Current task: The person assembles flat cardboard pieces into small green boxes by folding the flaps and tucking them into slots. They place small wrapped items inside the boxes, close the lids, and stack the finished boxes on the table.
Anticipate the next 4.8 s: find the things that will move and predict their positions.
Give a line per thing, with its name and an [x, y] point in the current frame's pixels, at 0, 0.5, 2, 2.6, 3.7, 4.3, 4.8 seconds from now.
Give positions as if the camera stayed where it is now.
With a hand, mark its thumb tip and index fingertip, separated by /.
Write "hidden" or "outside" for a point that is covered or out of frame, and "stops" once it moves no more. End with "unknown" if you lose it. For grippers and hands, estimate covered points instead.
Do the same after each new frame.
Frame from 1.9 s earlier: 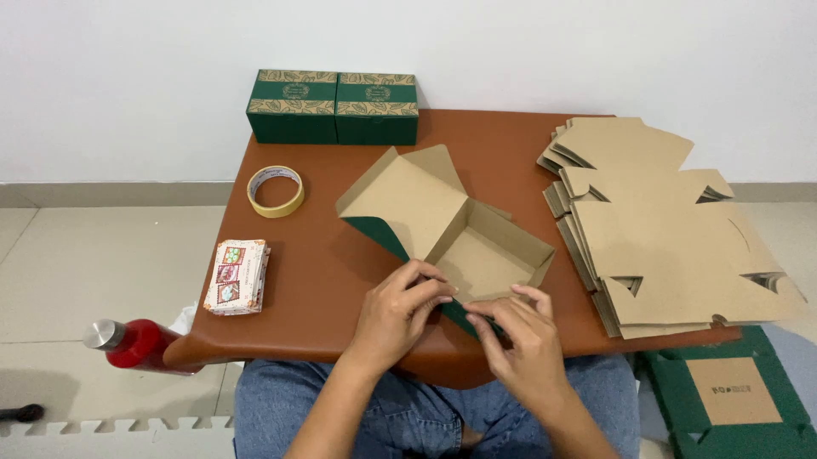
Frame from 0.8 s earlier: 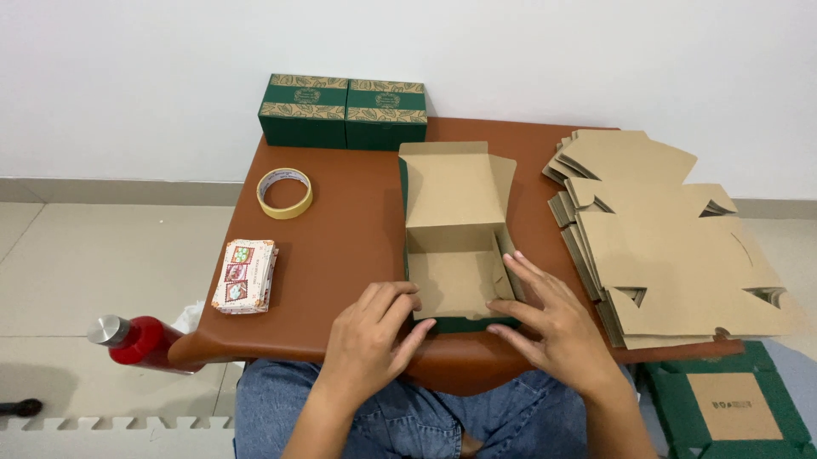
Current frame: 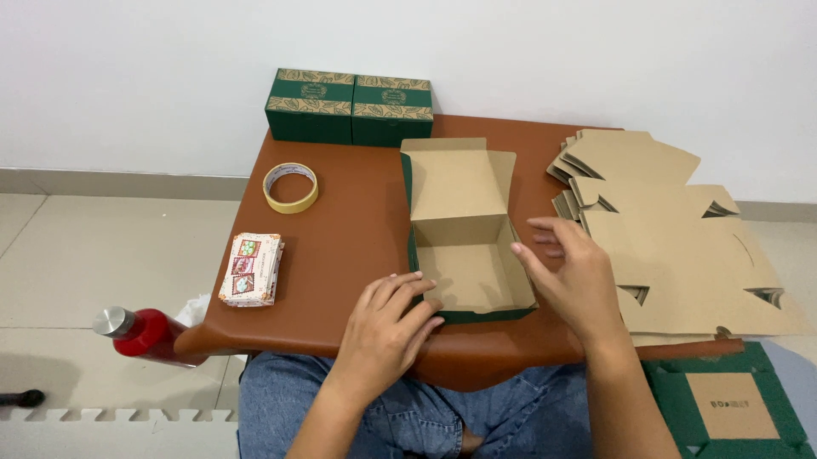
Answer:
green cardboard box with patterned lid: [467, 252] [472, 249] [453, 230] [469, 237] stops
left hand: [438, 314]/[433, 309] [440, 311]/[441, 309] [459, 299]/[454, 287] [277, 324]/[213, 274] [244, 297]/[223, 274] [229, 294]/[226, 276] [234, 290]/[228, 279]
right hand: [517, 249]/[529, 226] [515, 234]/[524, 244] [489, 278]/[479, 279] [251, 309]/[241, 280] [255, 284]/[249, 286] [254, 291]/[249, 289] [252, 288]/[239, 281]

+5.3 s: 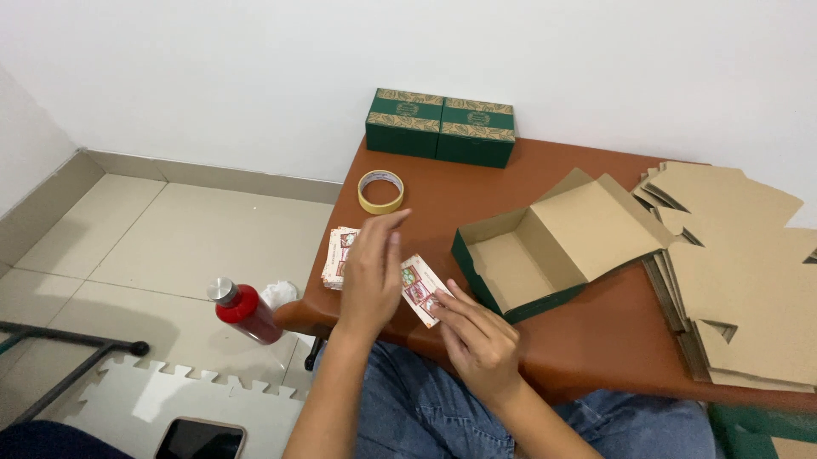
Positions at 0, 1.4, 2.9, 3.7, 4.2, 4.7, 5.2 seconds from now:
green cardboard box with patterned lid: [531, 256] [531, 256] [552, 287] stops
small printed packet: [421, 289] [574, 268] [561, 278] hidden hidden hidden hidden
left hand: [395, 235]/[409, 213] [560, 265]/[567, 260] [514, 251]/[518, 218] [525, 297]/[522, 240] [525, 301]/[531, 276] [522, 301]/[522, 296] [521, 299]/[525, 298]
right hand: [437, 314]/[433, 308] [609, 276]/[602, 277] [639, 279]/[629, 232] [609, 317]/[611, 269] [620, 332]/[622, 302] [621, 344]/[620, 314] [625, 334]/[620, 315]

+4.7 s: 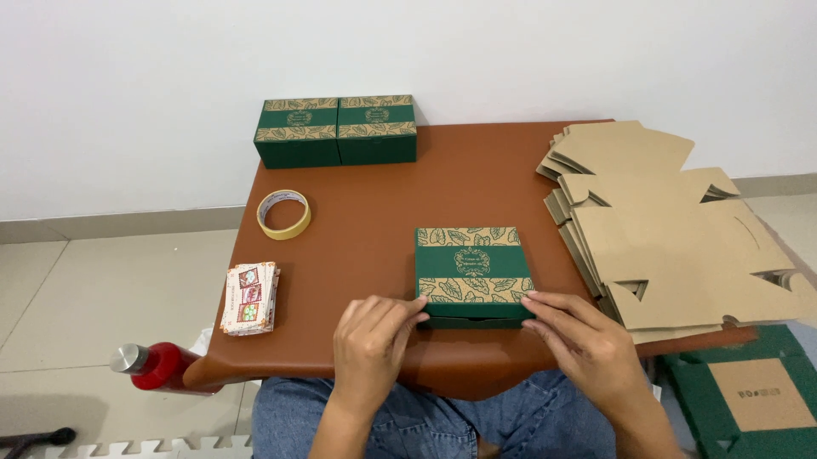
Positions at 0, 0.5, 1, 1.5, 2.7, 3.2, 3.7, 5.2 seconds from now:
green cardboard box with patterned lid: [472, 273] [472, 273] [472, 269] [473, 184] [452, 118] [454, 115] [454, 124] [454, 124]
left hand: [424, 310]/[422, 305] [422, 309]/[424, 307] [422, 306]/[422, 306] [431, 212]/[434, 217] [426, 179]/[420, 135] [427, 177]/[426, 132] [427, 186]/[428, 177] [650, 300]/[653, 283]
right hand: [532, 329]/[523, 301] [535, 317]/[526, 301] [532, 316]/[520, 303] [516, 217]/[510, 209] [480, 173]/[484, 128] [483, 171]/[491, 120] [501, 282]/[496, 255] [778, 297]/[756, 292]

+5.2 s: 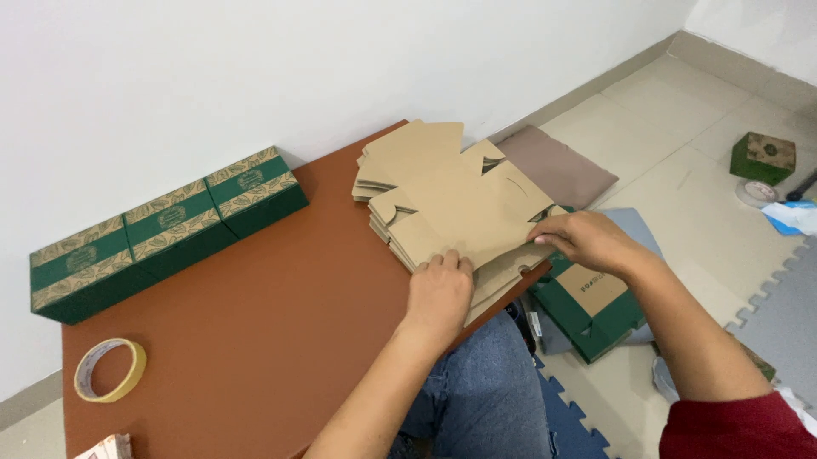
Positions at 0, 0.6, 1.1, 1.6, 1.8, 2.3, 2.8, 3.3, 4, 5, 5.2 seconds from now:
flat green and brown cardboard box blank: [457, 204] [383, 299] [291, 345] [301, 334] [300, 335] [302, 331] [302, 333] [321, 375] [312, 336] stops
left hand: [464, 283]/[462, 267] [346, 430]/[361, 398] outside/[272, 458] [252, 437]/[239, 441] [248, 443]/[250, 417] outside/[235, 407] [301, 444]/[250, 396] outside [234, 403]/[204, 378] [239, 416]/[221, 395] [277, 413]/[222, 394]
right hand: [539, 241]/[529, 240] [469, 359]/[443, 356] [383, 403]/[353, 407] [363, 356]/[353, 337] [369, 373]/[339, 370] outside/[236, 424] [379, 407]/[372, 341] [443, 381]/[407, 378] [389, 316]/[341, 301] [388, 389]/[340, 367] [375, 347]/[365, 347]

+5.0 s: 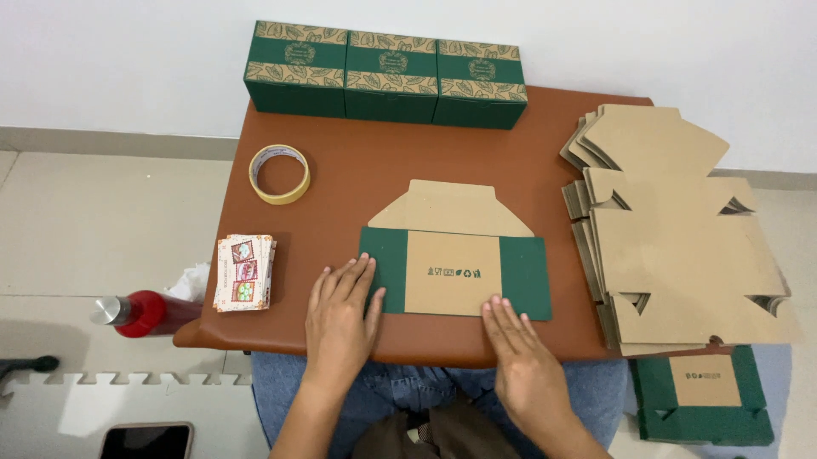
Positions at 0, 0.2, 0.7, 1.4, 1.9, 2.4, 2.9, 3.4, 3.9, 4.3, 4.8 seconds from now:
flat green and brown cardboard box blank: [453, 259] [454, 258] [443, 283] [453, 290] [450, 288] [452, 290] [481, 282] [426, 285] [430, 284] [428, 285] [423, 272]
left hand: [379, 290]/[372, 261] [414, 310]/[373, 261] [419, 277]/[399, 242] [463, 295]/[448, 239] [465, 295]/[444, 243] [501, 334]/[495, 310] [423, 320]/[431, 296] [389, 319]/[375, 270] [390, 321]/[374, 273] [390, 321]/[374, 275] [389, 325]/[377, 280]
right hand: [513, 354]/[485, 307] [521, 310]/[510, 303] [470, 335]/[481, 292] [496, 335]/[508, 287] [491, 279]/[500, 248] [530, 306]/[532, 282] [567, 288]/[581, 272] [427, 344]/[442, 271] [426, 231]/[433, 184] [423, 252]/[439, 191] [471, 321]/[471, 292]

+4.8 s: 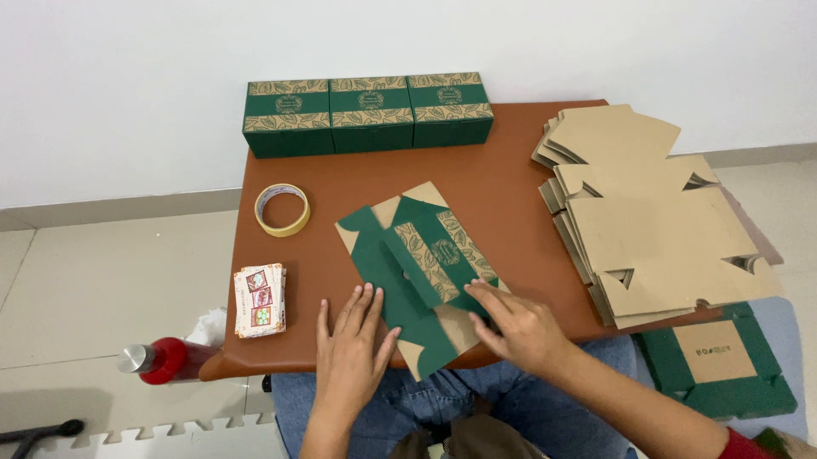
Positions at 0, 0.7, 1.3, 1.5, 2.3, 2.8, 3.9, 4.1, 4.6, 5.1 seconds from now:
flat green and brown cardboard box blank: [421, 277] [421, 223] [424, 217] [431, 226] [433, 229] [433, 229] [431, 232] [430, 231] [421, 232] [421, 232]
left hand: [398, 331]/[381, 290] [434, 328]/[441, 302] [397, 292]/[410, 283] [410, 327]/[425, 323] [454, 322]/[434, 299] [476, 312]/[448, 276] [475, 312]/[469, 259] [477, 313]/[463, 266] [474, 316]/[461, 261] [478, 311]/[463, 268]
right hand: [472, 316]/[467, 289] [475, 152]/[483, 126] [517, 274]/[510, 273] [532, 308]/[528, 295] [514, 339]/[489, 303] [495, 308]/[487, 282] [488, 306]/[477, 283] [497, 296]/[495, 269] [476, 305]/[470, 270] [464, 234]/[457, 209]

